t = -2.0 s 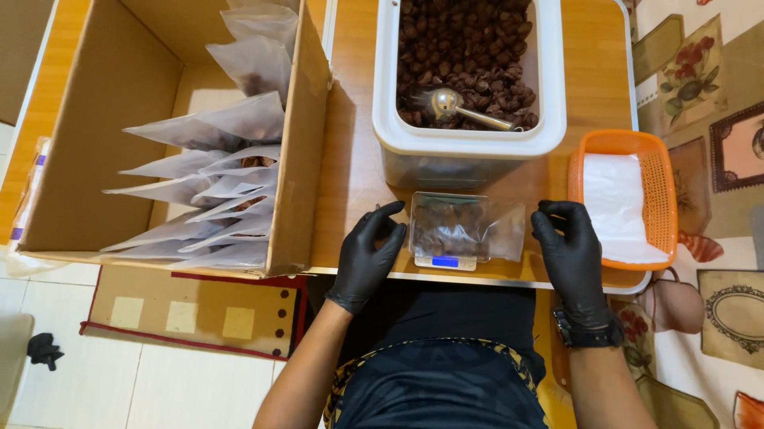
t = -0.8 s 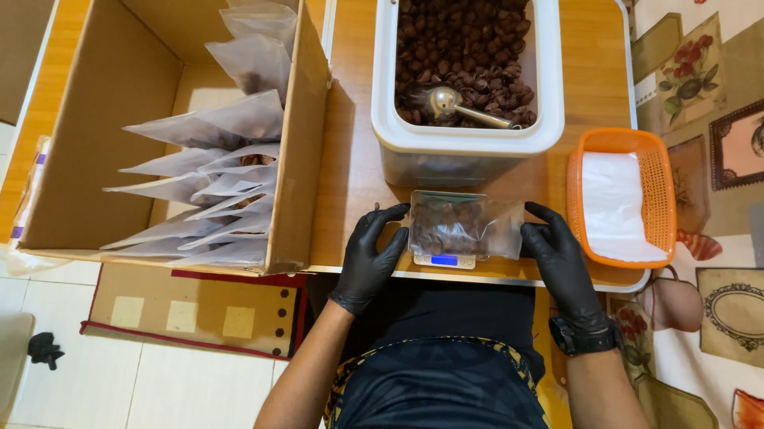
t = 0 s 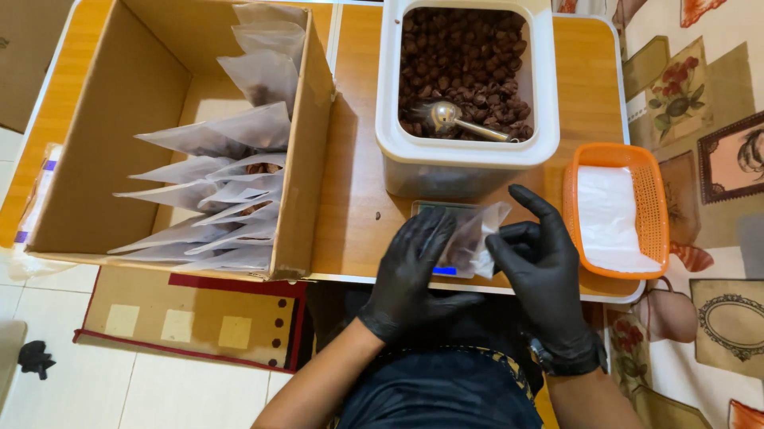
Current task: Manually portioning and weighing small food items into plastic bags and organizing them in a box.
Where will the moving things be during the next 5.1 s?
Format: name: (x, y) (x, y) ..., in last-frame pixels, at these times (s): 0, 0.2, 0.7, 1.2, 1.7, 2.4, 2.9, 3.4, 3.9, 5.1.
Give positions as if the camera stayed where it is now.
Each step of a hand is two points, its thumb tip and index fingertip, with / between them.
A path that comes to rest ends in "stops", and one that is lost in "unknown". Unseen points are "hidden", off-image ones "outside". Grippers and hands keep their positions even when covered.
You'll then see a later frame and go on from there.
translucent plastic bag filled with brown pieces: (470, 238) (459, 243) (455, 250) (468, 257) (471, 267) (457, 270) (457, 264) (474, 255) (470, 249) (478, 248)
left hand: (481, 284)/(457, 222) (467, 261)/(452, 220) (451, 258)/(458, 230) (433, 227)/(427, 214) (445, 223)/(442, 174) (474, 218)/(468, 207) (468, 186)/(454, 194) (470, 213)/(450, 190) (451, 183)/(431, 180) (435, 203)/(426, 194)
right hand: (492, 239)/(517, 189) (480, 249)/(510, 191) (448, 269)/(448, 230) (467, 273)/(467, 232) (469, 281)/(472, 231) (459, 291)/(453, 253) (457, 290)/(457, 253) (469, 279)/(472, 252) (466, 278)/(471, 240) (474, 272)/(481, 244)

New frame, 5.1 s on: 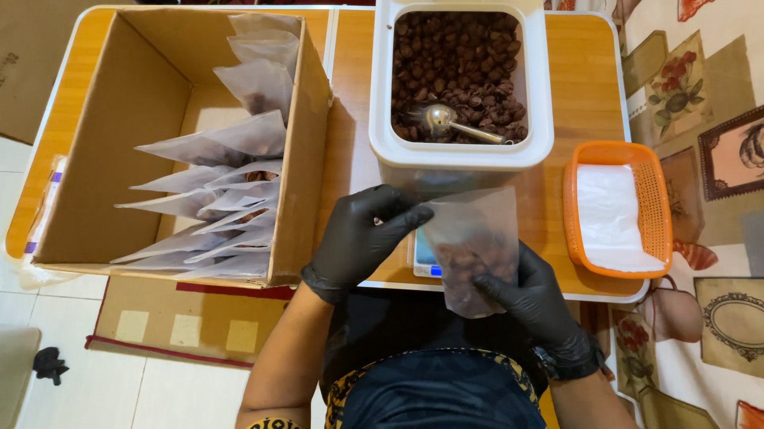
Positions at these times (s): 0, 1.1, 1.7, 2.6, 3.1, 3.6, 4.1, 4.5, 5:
translucent plastic bag filled with brown pieces: (474, 251) (467, 274) (467, 241) (469, 247) (473, 250) (451, 233) (454, 250) (443, 268) (423, 256)
left hand: (428, 207)/(420, 199) (451, 298)/(453, 254) (397, 247)/(407, 234) (394, 267)/(421, 253) (460, 289)/(460, 232) (457, 283)/(440, 237) (459, 298)/(445, 250) (458, 299)/(444, 248) (433, 299)/(422, 259)
right hand: (471, 275)/(478, 246) (472, 224)/(477, 208) (526, 172)/(529, 176) (543, 182)/(539, 188) (441, 205)/(460, 194) (469, 243)/(466, 216) (525, 200)/(509, 172) (431, 217)/(457, 207) (447, 220)/(437, 177)

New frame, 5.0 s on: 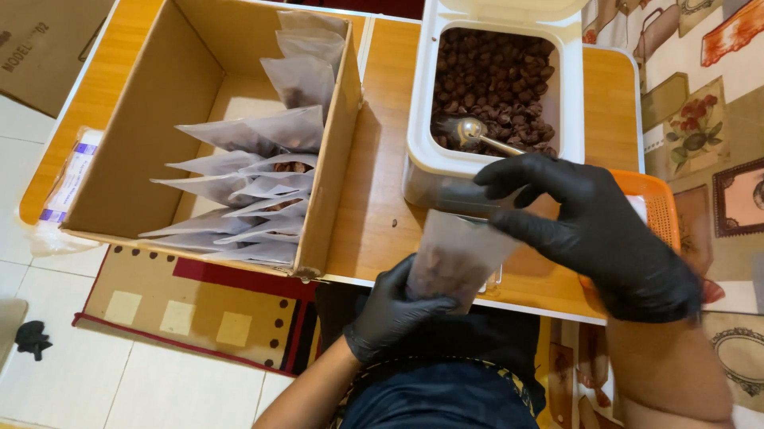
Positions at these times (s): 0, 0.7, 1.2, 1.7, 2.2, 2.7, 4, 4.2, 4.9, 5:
translucent plastic bag filled with brown pieces: (455, 259) (365, 185) (261, 111) (206, 72) (235, 98) (241, 96) (249, 83) stops
left hand: (456, 303)/(447, 263) (315, 147)/(313, 127) unknown
right hand: (488, 225)/(481, 183) (408, 143)/(399, 130) unknown

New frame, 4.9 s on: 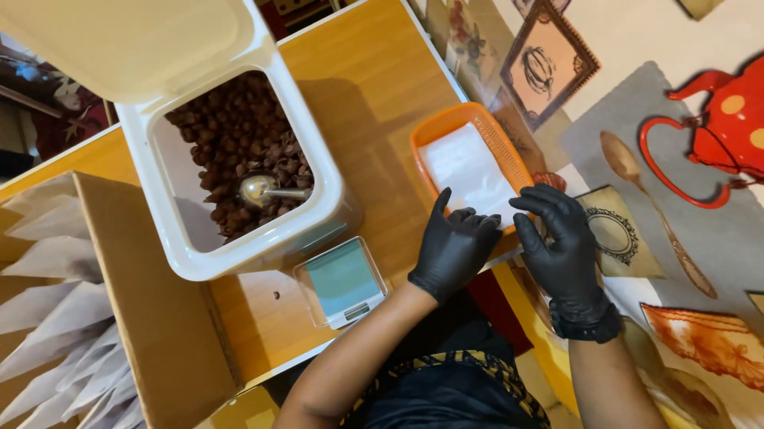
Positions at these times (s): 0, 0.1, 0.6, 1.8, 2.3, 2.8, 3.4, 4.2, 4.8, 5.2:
empty translucent plastic bag: (468, 173) (468, 173) (423, 250) (349, 262) (360, 276) (353, 299) (310, 310) (309, 315) (305, 309) (301, 289)
left hand: (493, 236)/(495, 221) (493, 231)/(493, 226) (379, 252)/(376, 243) (296, 301)/(297, 287) (293, 308)/(298, 295) (279, 314)/(283, 303) (234, 327)/(241, 320) (227, 325)/(228, 323) (235, 318)/(240, 322) (218, 311)/(225, 312)
right hand: (518, 213)/(514, 199) (513, 216)/(512, 197) (462, 239)/(467, 227) (489, 181)/(469, 189) (454, 214)/(453, 198) (439, 233)/(421, 204) (347, 251)/(345, 261) (345, 252)/(347, 264) (349, 251)/(349, 271) (353, 224)/(350, 238)

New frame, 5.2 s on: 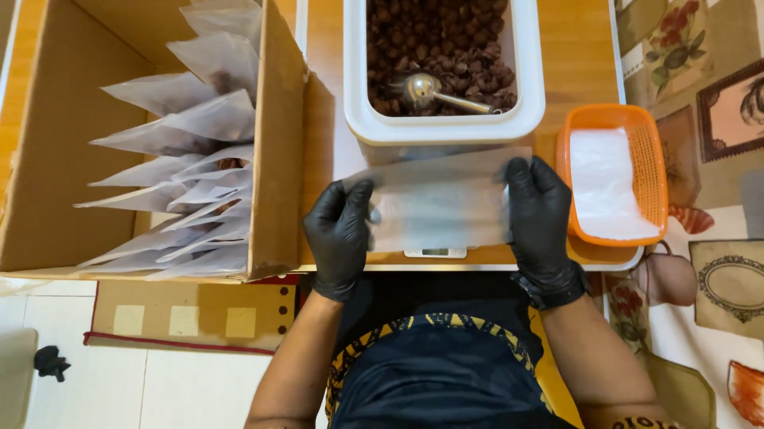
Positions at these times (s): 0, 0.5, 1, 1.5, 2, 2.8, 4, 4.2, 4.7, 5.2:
empty translucent plastic bag: (437, 200) (453, 193) (444, 213) (422, 216) (423, 237) (417, 234) (400, 215) stops
left hand: (366, 181)/(369, 186) (375, 163)/(380, 169) (373, 187)/(377, 203) (378, 222)/(359, 200) (411, 225)/(405, 214) (402, 230)/(410, 217) (377, 234)/(388, 193) (378, 236)/(371, 211) (366, 232)/(362, 239) (364, 228)/(362, 239)
right hand: (518, 161)/(505, 174) (528, 136)/(509, 165) (528, 180)/(515, 200) (481, 206)/(482, 207) (457, 223)/(454, 213) (452, 226)/(432, 201) (436, 215)/(444, 222) (433, 212)/(448, 225) (431, 231)/(450, 204) (437, 223)/(455, 216)

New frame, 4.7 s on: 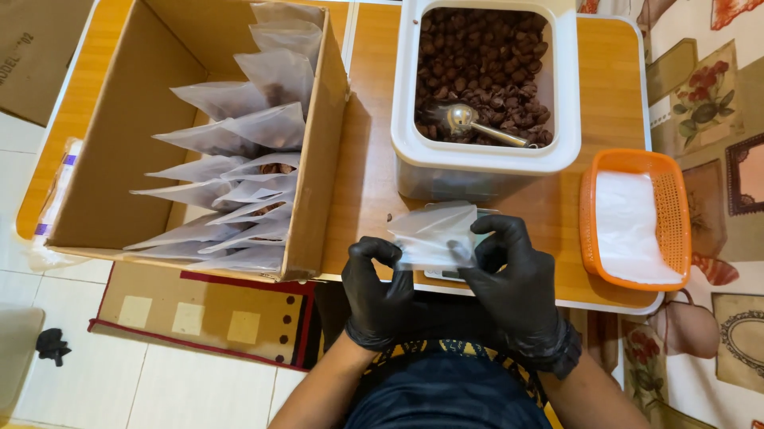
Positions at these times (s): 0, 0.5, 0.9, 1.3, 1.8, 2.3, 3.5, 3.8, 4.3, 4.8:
empty translucent plastic bag: (434, 237) (436, 234) (434, 236) (433, 224) (439, 267) (446, 241) (447, 268) (441, 282) (430, 298) (437, 299)
left hand: (394, 247)/(392, 253) (395, 243)/(393, 253) (395, 236)/(395, 246) (403, 237)/(401, 233) (415, 292)/(418, 282) (379, 239)/(388, 215) (440, 253)/(435, 247) (446, 258)/(446, 250) (435, 262)/(441, 252) (434, 262)/(421, 255)
right hand: (459, 252)/(480, 228) (465, 245)/(484, 240) (459, 244)/(476, 242) (465, 243)/(472, 232) (476, 277)/(471, 281) (500, 244)/(491, 257) (488, 259)/(483, 222) (471, 276)/(463, 260) (483, 285)/(470, 276) (493, 277)/(485, 266)

